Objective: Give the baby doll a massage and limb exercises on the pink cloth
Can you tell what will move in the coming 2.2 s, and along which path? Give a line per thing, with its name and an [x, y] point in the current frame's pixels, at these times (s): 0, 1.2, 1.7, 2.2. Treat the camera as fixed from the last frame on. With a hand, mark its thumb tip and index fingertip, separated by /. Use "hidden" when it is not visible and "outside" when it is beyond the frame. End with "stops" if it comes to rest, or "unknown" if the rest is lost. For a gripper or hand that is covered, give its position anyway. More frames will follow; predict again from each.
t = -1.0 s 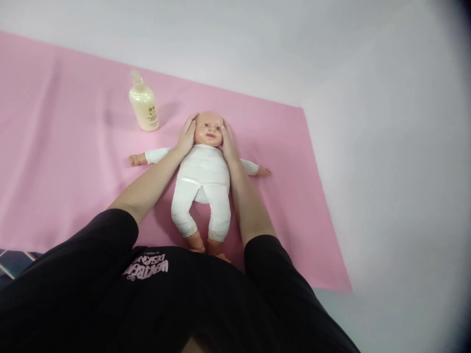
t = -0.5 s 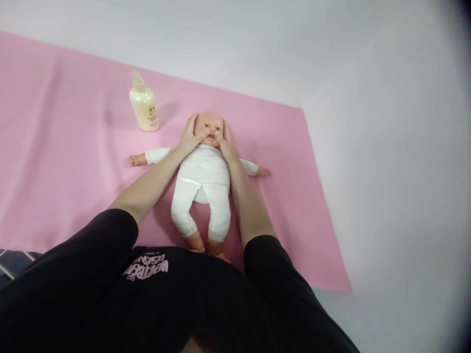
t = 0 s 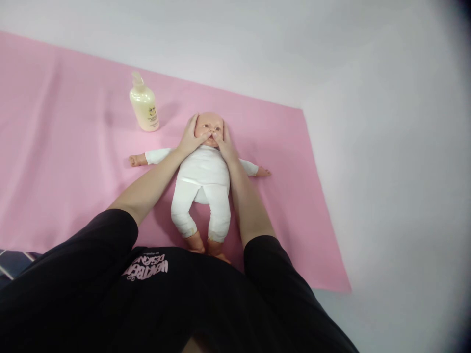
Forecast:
left hand: [210, 134]/[203, 111] [204, 127]/[202, 114] [201, 123]/[202, 114] [196, 119]/[199, 117]
right hand: [209, 130]/[219, 117] [217, 122]/[219, 116] unknown

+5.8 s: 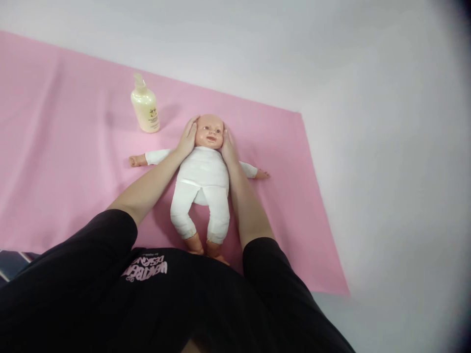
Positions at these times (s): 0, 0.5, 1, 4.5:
left hand: [195, 123]/[200, 117] [195, 125]/[198, 118] [213, 143]/[205, 115] [203, 128]/[202, 116]
right hand: [226, 123]/[220, 117] [218, 125]/[218, 117] [209, 130]/[220, 119] [217, 129]/[220, 121]

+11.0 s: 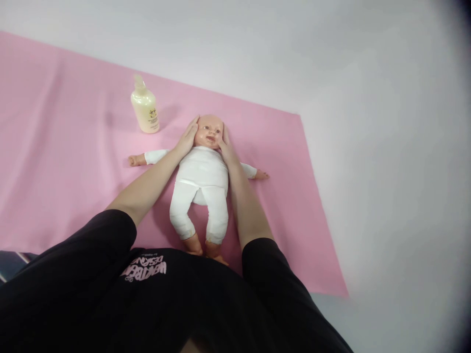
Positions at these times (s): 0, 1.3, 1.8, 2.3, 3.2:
left hand: [197, 123]/[201, 115] [211, 145]/[201, 111] unknown

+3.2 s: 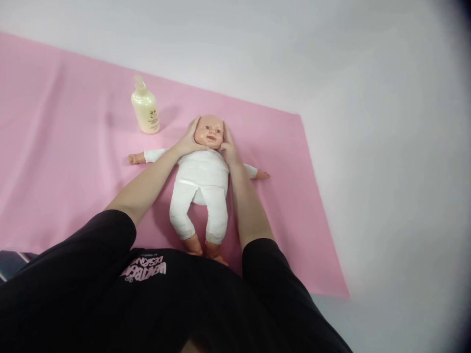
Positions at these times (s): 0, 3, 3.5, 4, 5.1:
baby doll in white outfit: [202, 175] [202, 175] [202, 174] [202, 175] [203, 165]
right hand: [215, 144]/[218, 119] [208, 147]/[220, 119] [206, 137]/[220, 121] [211, 138]/[221, 122] [215, 147]/[219, 136]

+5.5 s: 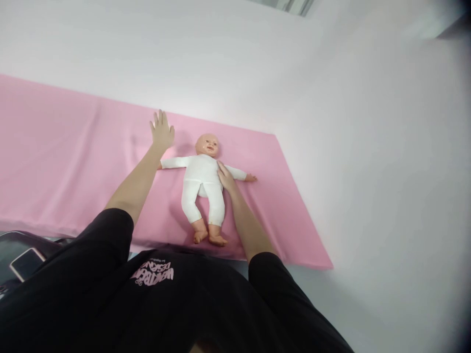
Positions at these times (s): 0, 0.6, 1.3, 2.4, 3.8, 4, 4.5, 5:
left hand: [181, 124]/[169, 111] [206, 169]/[211, 164] [206, 179]/[210, 170] [198, 168]/[198, 160] [196, 166]/[195, 159] [196, 165]/[194, 158] [198, 167]/[200, 161] [197, 166]/[199, 160]
right hand: [213, 169]/[213, 161] [196, 182]/[192, 174] [197, 174]/[192, 167] [207, 172]/[214, 163] [216, 164]/[219, 158] [223, 165]/[225, 161] [214, 167]/[217, 160] [211, 165]/[212, 156]

